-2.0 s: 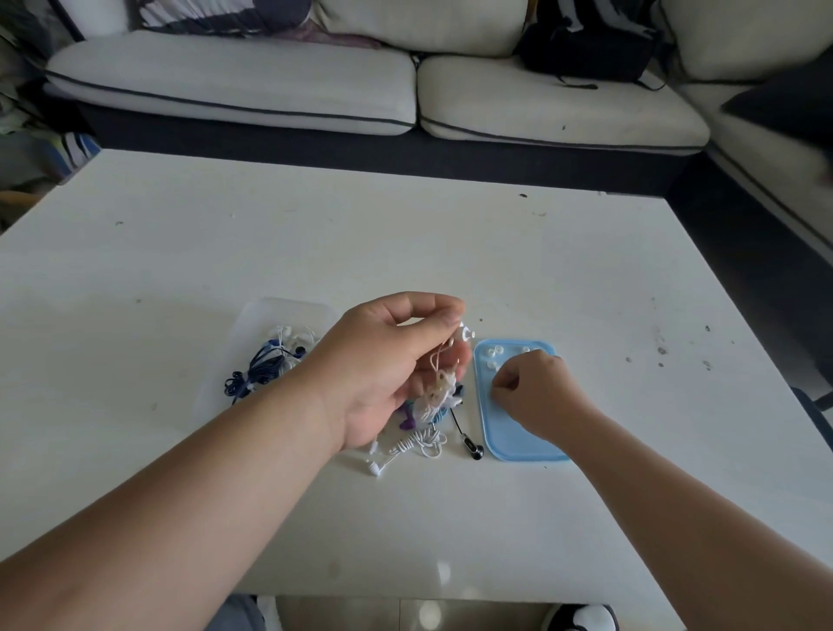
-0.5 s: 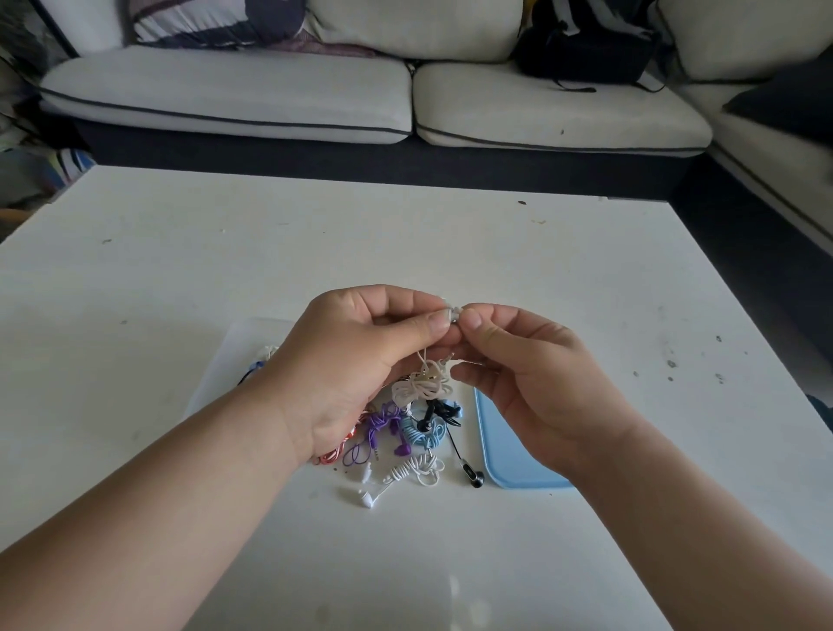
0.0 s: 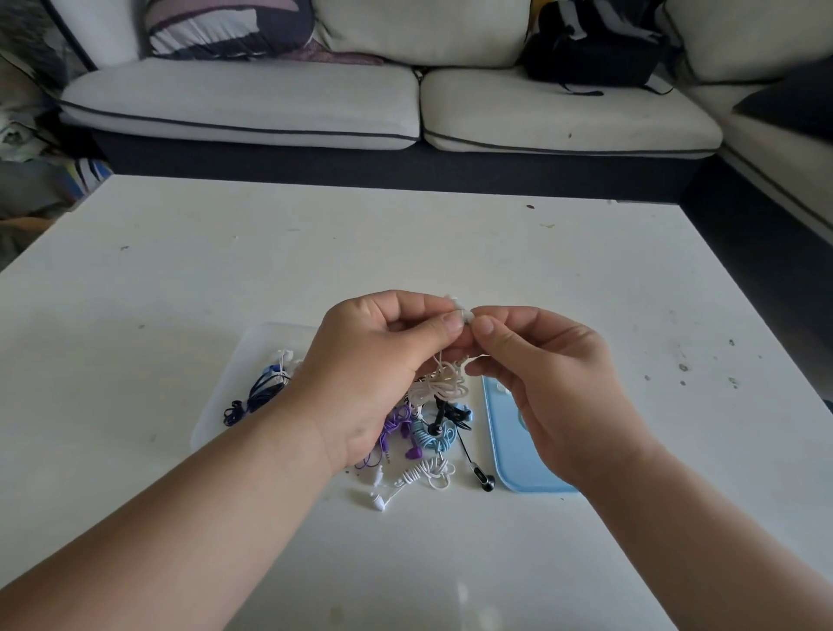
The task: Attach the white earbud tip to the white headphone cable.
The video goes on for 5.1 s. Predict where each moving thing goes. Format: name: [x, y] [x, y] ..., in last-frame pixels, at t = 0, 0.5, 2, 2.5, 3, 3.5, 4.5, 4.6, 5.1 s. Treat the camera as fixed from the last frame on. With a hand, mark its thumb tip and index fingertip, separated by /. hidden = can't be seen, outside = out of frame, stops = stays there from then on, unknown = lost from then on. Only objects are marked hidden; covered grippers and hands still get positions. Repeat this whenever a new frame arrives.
off-white wired earphones: [445, 373] [442, 370] [426, 399] [416, 394] [275, 395] [273, 388] [270, 374] stops
white coiled wired earphones: [418, 475] [418, 475] [418, 475] [418, 475] [418, 475] [418, 475] [417, 404] [408, 420] [431, 371]
white earbud tip: [467, 316] [465, 312] [457, 339] [449, 338] hidden hidden hidden hidden hidden
left hand: [456, 329]/[456, 315] [460, 322]/[455, 308] [441, 344]/[451, 335] [434, 340]/[443, 331] [281, 346]/[288, 340] [304, 349]/[322, 346] [417, 412]/[447, 421] [422, 404]/[453, 398] [432, 358]/[438, 329]
right hand: [480, 328]/[469, 329] [481, 329]/[464, 322] [472, 349]/[464, 337] [464, 346]/[453, 337] [352, 354]/[344, 361] [374, 353]/[363, 359] [462, 469]/[428, 429] [445, 477]/[423, 421] [465, 397]/[436, 390]

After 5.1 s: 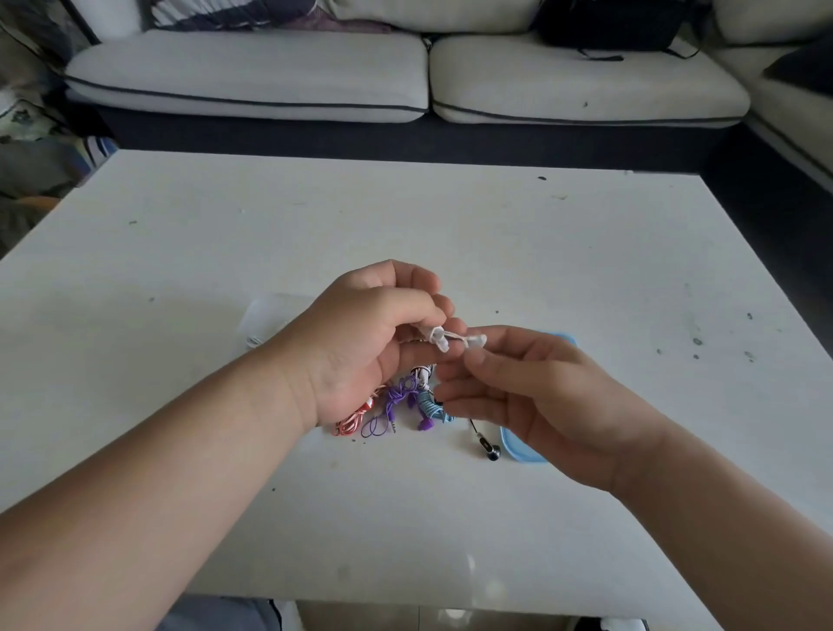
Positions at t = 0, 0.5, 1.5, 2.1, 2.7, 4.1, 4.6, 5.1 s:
white coiled wired earphones: [436, 338] [444, 348] [463, 340] [469, 339] [486, 328] [470, 315] [467, 313] [469, 308]
left hand: [437, 324]/[443, 295] [475, 332]/[470, 331] [476, 316]/[475, 307] [485, 310]/[487, 301] [492, 303]/[492, 300] [476, 285]/[481, 277] [471, 281]/[474, 277] [475, 274]/[476, 271]
right hand: [470, 362]/[441, 356] [484, 343]/[470, 346] [491, 341]/[478, 338] [503, 329]/[486, 328] [532, 341]/[526, 349] [501, 297]/[489, 299] [494, 293]/[484, 296] [501, 284]/[488, 285]

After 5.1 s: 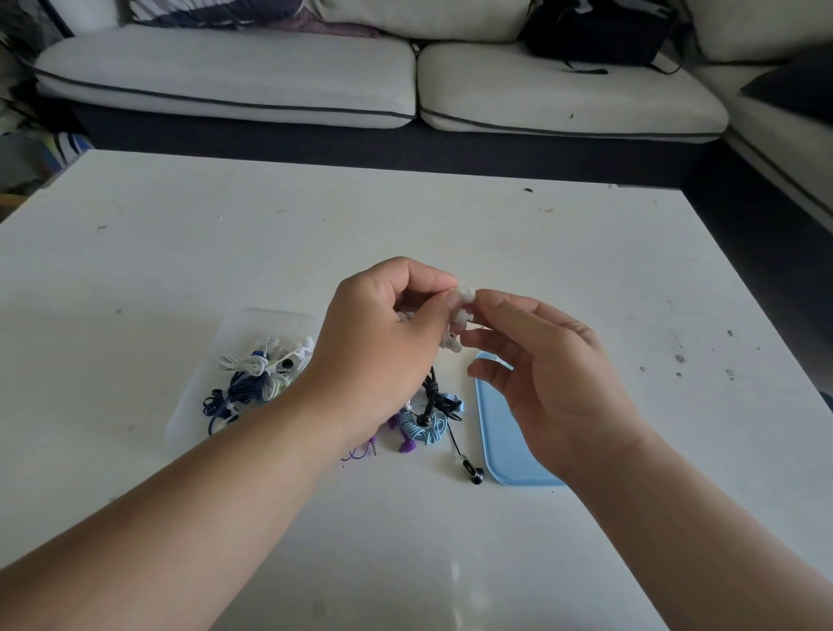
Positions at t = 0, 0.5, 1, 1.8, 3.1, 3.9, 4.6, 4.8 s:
white coiled wired earphones: [452, 332] [458, 340] [442, 343] [434, 338] [447, 342] [440, 336] [430, 352] [393, 355]
white earbud tip: [467, 295] [480, 302] [464, 310] [450, 304] [464, 308] [453, 297] [450, 307] [409, 309]
white earbud tip: hidden hidden hidden [465, 327] [467, 323] [458, 312] [455, 326] [417, 327]
left hand: [457, 298]/[458, 294] [463, 304]/[472, 296] [448, 311]/[452, 294] [441, 324]/[440, 295] [454, 323]/[450, 297] [451, 312]/[439, 289] [438, 332]/[438, 296] [406, 336]/[402, 300]
right hand: [484, 308]/[471, 309] [488, 311]/[466, 315] [519, 355]/[511, 363] [466, 336]/[464, 342] [479, 325]/[474, 330] [479, 318]/[468, 324] [467, 331]/[445, 329] [428, 330]/[402, 330]

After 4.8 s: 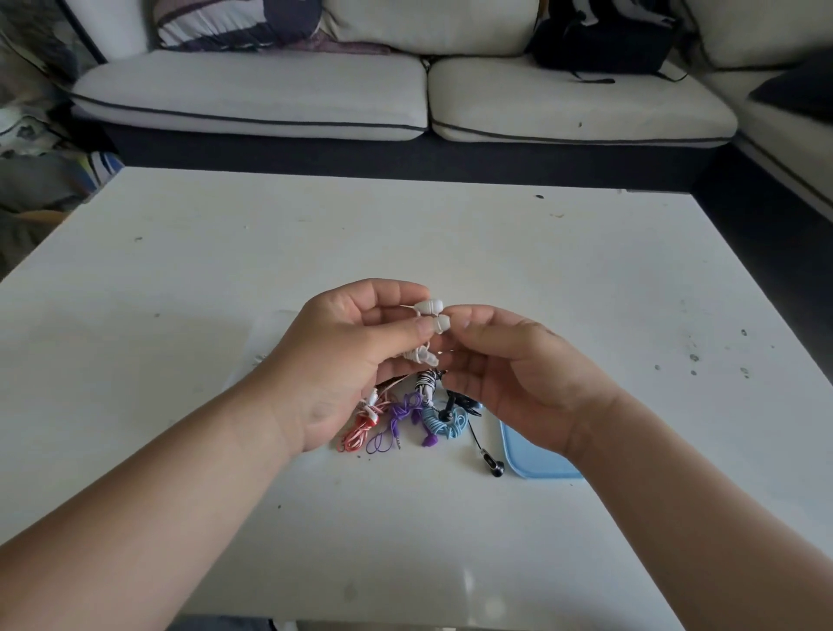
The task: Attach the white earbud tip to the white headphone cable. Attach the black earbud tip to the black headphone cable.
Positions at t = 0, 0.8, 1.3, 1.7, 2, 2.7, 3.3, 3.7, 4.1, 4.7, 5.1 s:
white coiled wired earphones: [422, 349] [315, 354] [282, 343] stops
black wired earphones: [457, 403] [457, 403] [457, 403] [457, 403] [450, 398] [456, 384] [454, 334] [468, 344] [463, 333] [456, 369] [459, 375]
left hand: [435, 330]/[429, 298] [299, 332]/[295, 310] [406, 407]/[412, 408] [443, 416]/[436, 404] [408, 378]/[439, 378] [448, 377]/[459, 371] [473, 323]/[485, 316] [501, 330]/[472, 327] [485, 341]/[475, 325] [495, 330]/[491, 341] [497, 345]/[510, 342]
right hand: [454, 326]/[428, 327] [377, 335]/[372, 340] [460, 359]/[434, 357] [518, 407]/[491, 417] [509, 418]/[490, 427] [515, 392]/[490, 392] [489, 378]/[471, 361] [462, 389]/[451, 353] [490, 354]/[478, 350] [511, 326]/[483, 331] [503, 336]/[495, 341]

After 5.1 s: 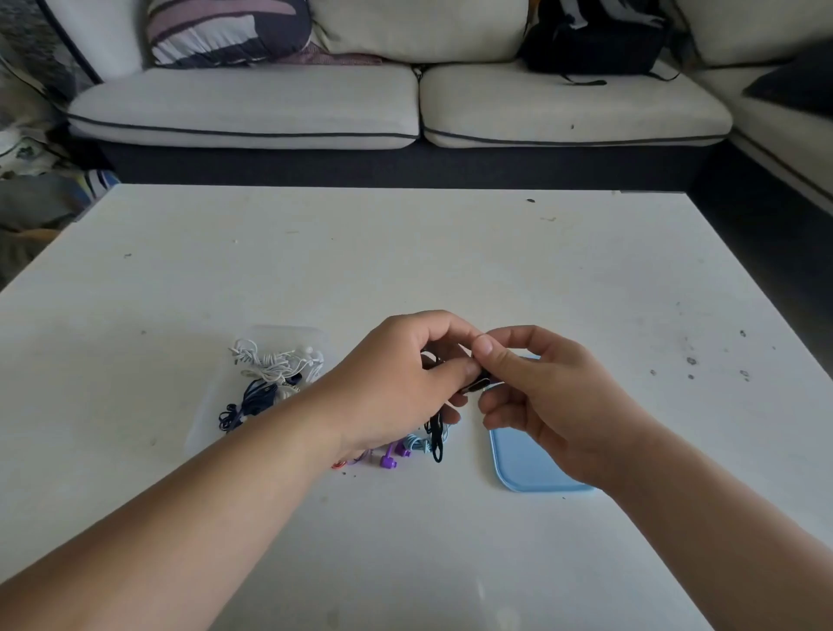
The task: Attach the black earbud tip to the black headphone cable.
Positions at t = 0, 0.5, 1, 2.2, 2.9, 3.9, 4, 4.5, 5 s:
black wired earphones: [441, 388] [444, 356] [482, 344] [507, 352] [500, 365] [461, 347] stops
black earbud tip: hidden hidden hidden [594, 440] [573, 438] [499, 337] [498, 336] [497, 335] [494, 327]
left hand: [476, 357]/[489, 353] [468, 334]/[476, 315] [515, 333]/[520, 330] [533, 345]/[542, 338] [525, 359]/[528, 353] [482, 335]/[491, 326] [481, 336]/[490, 327] [481, 330]/[489, 324] [481, 326]/[487, 318]
right hand: [480, 347]/[476, 352] [497, 351]/[475, 337] [529, 338]/[512, 352] [557, 374]/[553, 380] [595, 434]/[585, 448] [509, 344]/[497, 352] [509, 344]/[500, 353] [505, 339]/[498, 354] [504, 338]/[495, 347]

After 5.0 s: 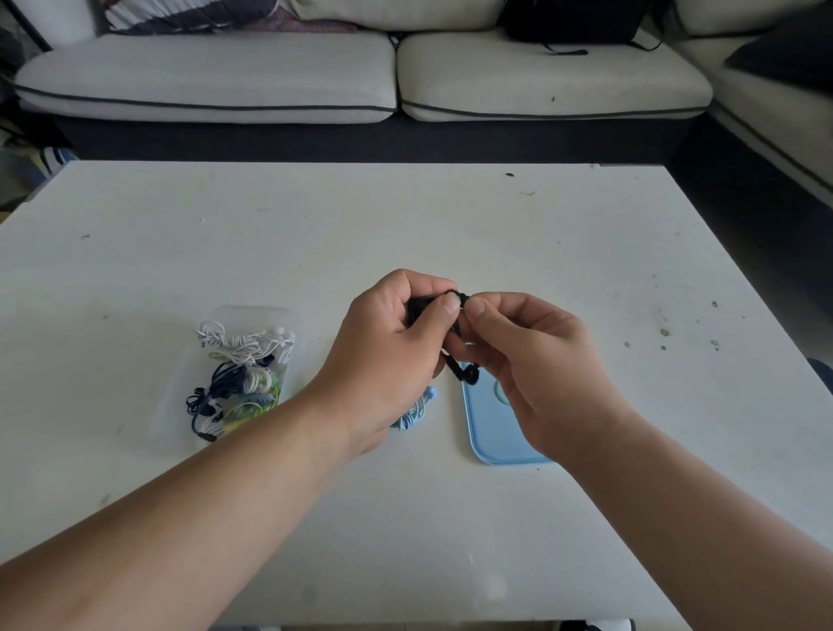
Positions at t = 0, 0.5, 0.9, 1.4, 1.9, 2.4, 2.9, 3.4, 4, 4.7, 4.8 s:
black wired earphones: [428, 317] [425, 312] [429, 316] [434, 329] [436, 334] [427, 332] [460, 335] [464, 345] [444, 347] [435, 328] [435, 326]
black earbud tip: [534, 394] [534, 394] [534, 394] [534, 394] [534, 394] [534, 394] [534, 394] [534, 394] [517, 365] [489, 319] [489, 318]
left hand: [450, 299]/[456, 291] [444, 294]/[452, 284] [443, 299]/[463, 292] [451, 304]/[471, 299] [449, 291]/[470, 281] [451, 295]/[446, 284] [496, 330]/[514, 339] [494, 345]/[494, 344] [471, 347]/[477, 343] [465, 325]/[479, 311] [464, 323]/[479, 306]
right hand: [474, 311]/[465, 320] [475, 314]/[460, 316] [483, 305]/[473, 316] [487, 312]/[475, 326] [484, 344]/[454, 351] [489, 343]/[469, 330] [518, 344]/[492, 367] [561, 368]/[561, 385] [551, 397]/[542, 410] [495, 329]/[488, 335] [496, 327]/[490, 334]

